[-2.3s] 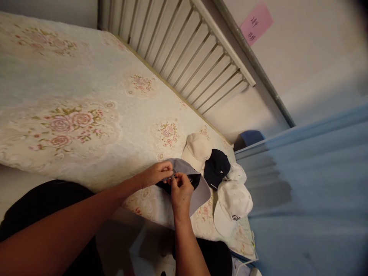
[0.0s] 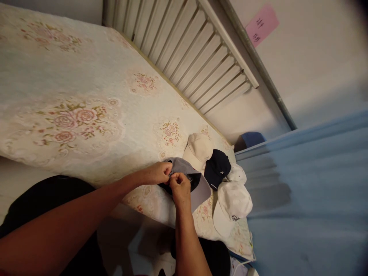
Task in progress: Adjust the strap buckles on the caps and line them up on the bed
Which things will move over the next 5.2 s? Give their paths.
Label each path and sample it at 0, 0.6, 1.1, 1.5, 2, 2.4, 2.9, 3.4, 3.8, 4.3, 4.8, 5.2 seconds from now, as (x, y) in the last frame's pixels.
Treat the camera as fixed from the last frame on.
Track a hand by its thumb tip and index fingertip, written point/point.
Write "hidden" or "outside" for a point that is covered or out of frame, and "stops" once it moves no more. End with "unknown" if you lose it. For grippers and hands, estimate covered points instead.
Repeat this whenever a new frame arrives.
left hand: (165, 180)/(166, 175) (167, 179)/(166, 175) (168, 178)/(168, 176) (167, 178)/(167, 176) (168, 178)/(167, 176) (169, 176)/(168, 175) (170, 179)/(173, 174) (174, 178)/(172, 174) (173, 181)/(173, 177) (174, 178)/(172, 174) (174, 178)/(172, 173) (171, 179)/(172, 177)
right hand: (173, 179)/(171, 179) (174, 179)/(171, 182) (175, 181)/(172, 182) (174, 179)/(171, 182) (174, 179)/(171, 181) (174, 179)/(171, 181) (176, 178)/(173, 178) (175, 178)/(173, 177) (176, 178)/(173, 180) (181, 175)/(180, 181) (178, 174)/(177, 180) (179, 173)/(180, 182)

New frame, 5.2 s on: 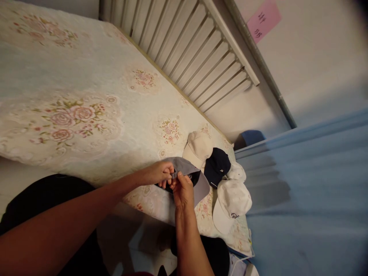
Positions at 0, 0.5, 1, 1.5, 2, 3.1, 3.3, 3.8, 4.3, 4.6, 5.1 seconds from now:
left hand: (171, 178)/(172, 175) (175, 174)/(173, 177) (175, 174)/(173, 177) (175, 174)/(172, 177) (176, 174)/(172, 176) (175, 175)/(171, 179) (173, 173)/(172, 176) (160, 169)/(165, 159) (160, 165)/(161, 164) (159, 163)/(160, 161) (157, 164)/(156, 153)
right hand: (179, 171)/(180, 181) (186, 169)/(177, 175) (187, 171)/(182, 176) (183, 173)/(183, 173) (179, 173)/(178, 176) (180, 170)/(181, 177) (184, 168)/(185, 174) (188, 165)/(189, 169) (186, 170)/(184, 171) (205, 193)/(204, 192) (204, 203)/(201, 200)

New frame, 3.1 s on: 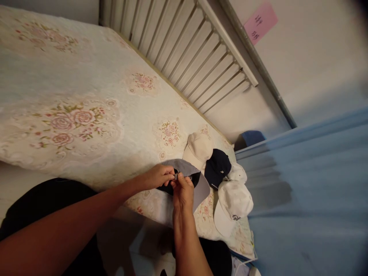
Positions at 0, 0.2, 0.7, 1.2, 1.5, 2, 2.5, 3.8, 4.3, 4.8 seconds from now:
gray baseball cap: (184, 181) (184, 181) (182, 179) (182, 179) (184, 181) (182, 182) (180, 180) (205, 188) (212, 212) (207, 205)
left hand: (175, 177)/(171, 181) (173, 176)/(172, 179) (160, 172)/(165, 161) (160, 167)/(161, 166) (159, 166)/(160, 163) (157, 166)/(156, 155) (155, 171)/(152, 159) (174, 189)/(174, 179) unknown
right hand: (180, 172)/(181, 179) (184, 171)/(185, 176) (188, 167)/(189, 171) (186, 172)/(184, 173) (205, 195)/(205, 194) (205, 206)/(202, 202) (201, 202)/(199, 199) (233, 202)/(226, 203) (234, 220)/(223, 205) (206, 246)/(208, 233)

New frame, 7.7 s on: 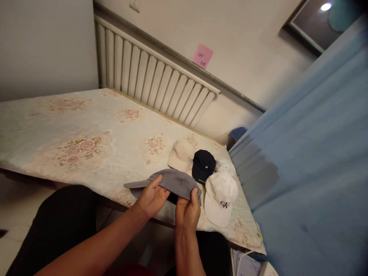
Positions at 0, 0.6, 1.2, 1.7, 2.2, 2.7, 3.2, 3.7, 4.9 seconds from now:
gray baseball cap: (170, 185) (169, 184) (167, 183) (169, 179) (168, 176) (175, 176) (174, 175) (174, 175) (171, 175)
left hand: (163, 175)/(168, 170) (165, 180)/(169, 172) (162, 180)/(166, 171) (155, 172)/(161, 165) (171, 170)/(178, 163) (162, 168)/(169, 160) (162, 169)/(170, 163) (162, 168)/(168, 163) (165, 168)/(171, 162)
right hand: (195, 187)/(193, 181) (195, 186)/(191, 180) (195, 185)/(190, 179) (200, 183)/(196, 178) (196, 181)/(193, 176) (207, 184)/(205, 180) (203, 183)/(199, 177) (201, 184)/(196, 177) (196, 185)/(192, 176)

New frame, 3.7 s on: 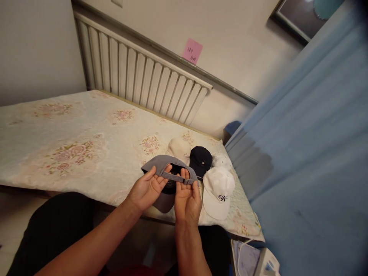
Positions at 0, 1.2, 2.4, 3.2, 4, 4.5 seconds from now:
left hand: (156, 168)/(163, 162) (159, 167)/(165, 161) (150, 165)/(160, 158) (162, 174)/(168, 163) (166, 176)/(167, 165) (154, 173)/(158, 163)
right hand: (196, 180)/(191, 174) (191, 182)/(187, 174) (199, 177)/(194, 170) (187, 176)/(180, 168) (189, 175)/(182, 167) (194, 177)/(192, 171)

